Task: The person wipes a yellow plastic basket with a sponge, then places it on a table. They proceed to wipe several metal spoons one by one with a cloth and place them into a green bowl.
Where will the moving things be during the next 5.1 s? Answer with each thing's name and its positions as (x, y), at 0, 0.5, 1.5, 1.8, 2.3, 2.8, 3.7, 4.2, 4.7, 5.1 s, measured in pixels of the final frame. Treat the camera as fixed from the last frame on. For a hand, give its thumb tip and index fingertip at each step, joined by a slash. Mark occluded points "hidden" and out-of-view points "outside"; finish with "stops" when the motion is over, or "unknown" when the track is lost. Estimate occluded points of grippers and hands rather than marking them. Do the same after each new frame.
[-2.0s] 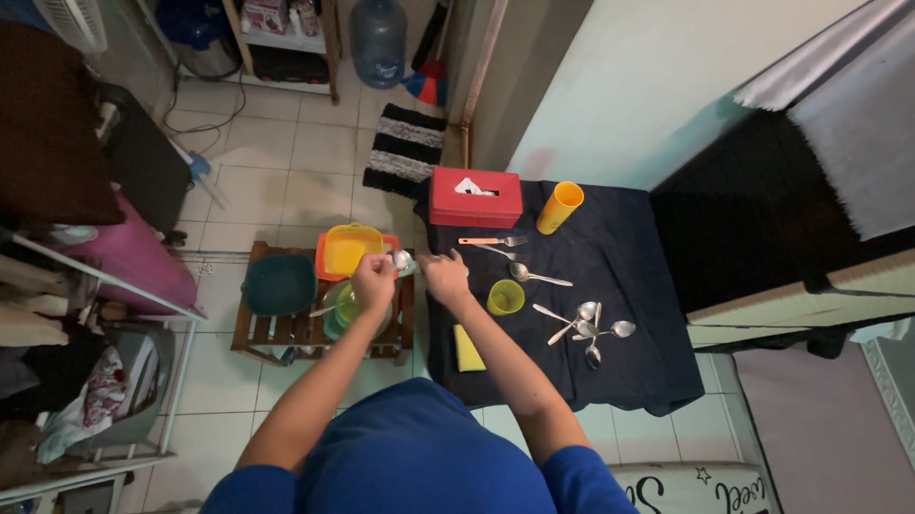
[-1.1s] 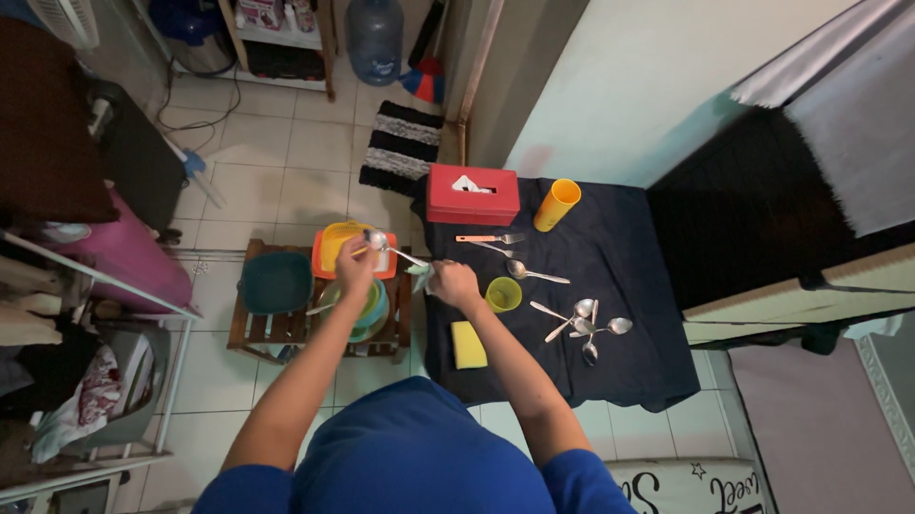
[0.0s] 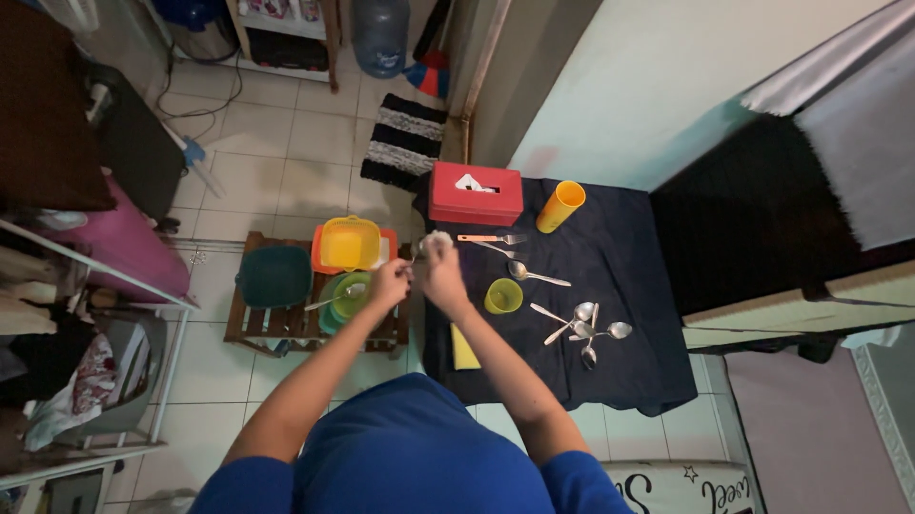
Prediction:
small white wiping cloth: (436, 246) (446, 236) (426, 276) (425, 279) (436, 252) (430, 252) (420, 253) (426, 257) (420, 281) (425, 278)
left hand: (406, 271)/(412, 264) (407, 270)/(413, 267) (417, 272)/(418, 267) (412, 269)/(414, 266) (405, 270)/(406, 268) (405, 267)/(407, 265) (404, 269)/(405, 267) (412, 279)/(413, 277) (409, 274)/(408, 271) (399, 251)/(397, 253)
right hand: (426, 270)/(424, 238) (443, 267)/(435, 245) (443, 252)/(431, 255) (430, 258)/(439, 256) (416, 269)/(412, 253) (425, 259)/(424, 240) (413, 265)/(411, 245) (424, 251)/(425, 239) (419, 253)/(422, 250) (411, 261)/(414, 254)

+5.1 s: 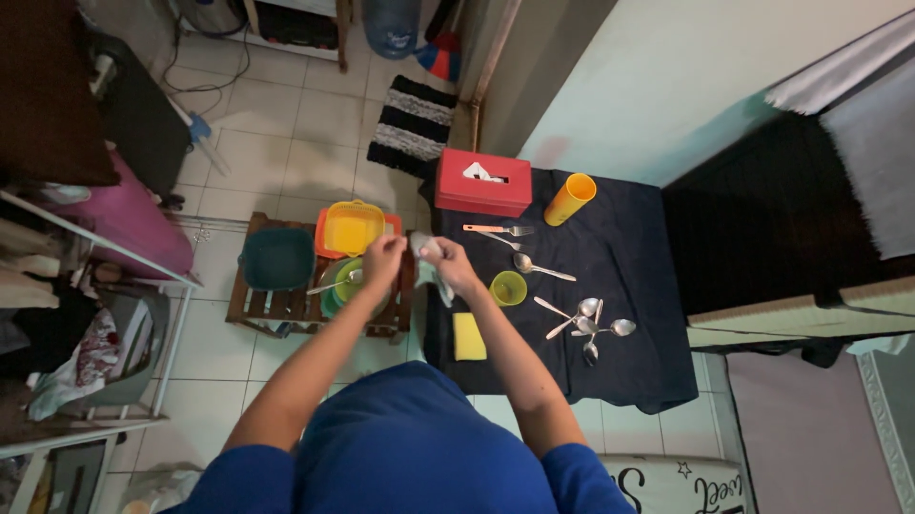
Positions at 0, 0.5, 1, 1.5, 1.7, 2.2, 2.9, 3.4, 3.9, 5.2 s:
metal spoon: (413, 244) (413, 255) (416, 261) (414, 254) (413, 251) (422, 251) (409, 246) (407, 243) (411, 226) (349, 253)
small white wiping cloth: (430, 267) (437, 276) (444, 279) (431, 266) (435, 263) (470, 262) (444, 257) (429, 256) (441, 256) (398, 277)
left hand: (406, 238)/(403, 240) (393, 230)/(388, 232) (391, 236)/(388, 241) (384, 236)/(385, 244) (380, 234)/(382, 242) (398, 238)/(397, 247) (375, 232)/(378, 246) (374, 222)/(375, 233) (379, 203)/(386, 214) (342, 270)/(343, 271)
right hand: (417, 249)/(420, 242) (419, 264)/(421, 259) (424, 270)/(425, 264) (432, 270)/(429, 260) (433, 270)/(436, 259) (427, 253)/(427, 254) (443, 260)/(443, 255) (432, 258)/(430, 256) (441, 259)/(443, 253) (384, 254)/(389, 260)

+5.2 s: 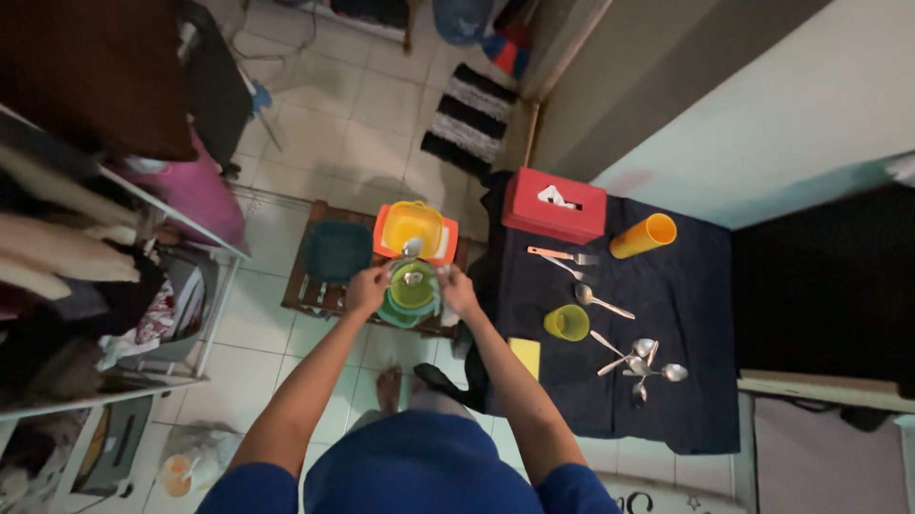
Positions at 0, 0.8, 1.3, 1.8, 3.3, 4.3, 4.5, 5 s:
metal spoon: (400, 258) (399, 275) (409, 308) stops
small white wiping cloth: (446, 291) (447, 298) (467, 309) (536, 356) (620, 327) (504, 284) (504, 288) (512, 286)
metal spoon: (628, 358) (628, 358) (628, 358) (628, 358) (606, 318) (490, 309) stops
left hand: (390, 274)/(390, 274) (391, 285)/(384, 287) (432, 285)/(427, 284) (511, 344)/(510, 341) (571, 337)/(574, 330) (485, 330)/(482, 319) stops
right hand: (437, 268)/(439, 272) (443, 276)/(445, 283) (467, 283)/(470, 289) (536, 327)/(537, 334) (619, 327)/(617, 324) (499, 302)/(501, 285) (501, 307)/(499, 287) (510, 298)/(505, 286)

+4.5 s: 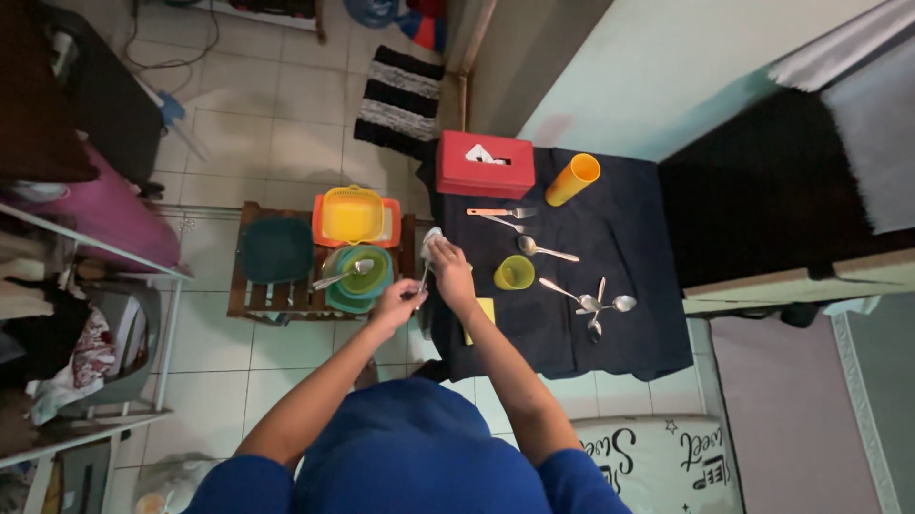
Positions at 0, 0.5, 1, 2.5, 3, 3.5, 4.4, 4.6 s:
small white wiping cloth: (433, 241) (441, 238) (433, 237) (435, 216) (429, 241) stops
metal spoon: (426, 268) (430, 264) (431, 266) (431, 245) (430, 237) (421, 244) stops
left hand: (428, 293)/(424, 281) (428, 291)/(423, 279) (435, 285)/(429, 277) (434, 269)/(427, 261) (439, 276)/(429, 266) (402, 244)/(396, 247) (382, 235)/(383, 237) (385, 234)/(385, 238)
right hand: (435, 260)/(428, 241) (441, 249)/(434, 239) (435, 249)/(426, 242) (429, 224)/(427, 218) (431, 239)/(431, 227) (432, 257)/(434, 232) (444, 255)/(432, 239) (439, 259)/(428, 236)

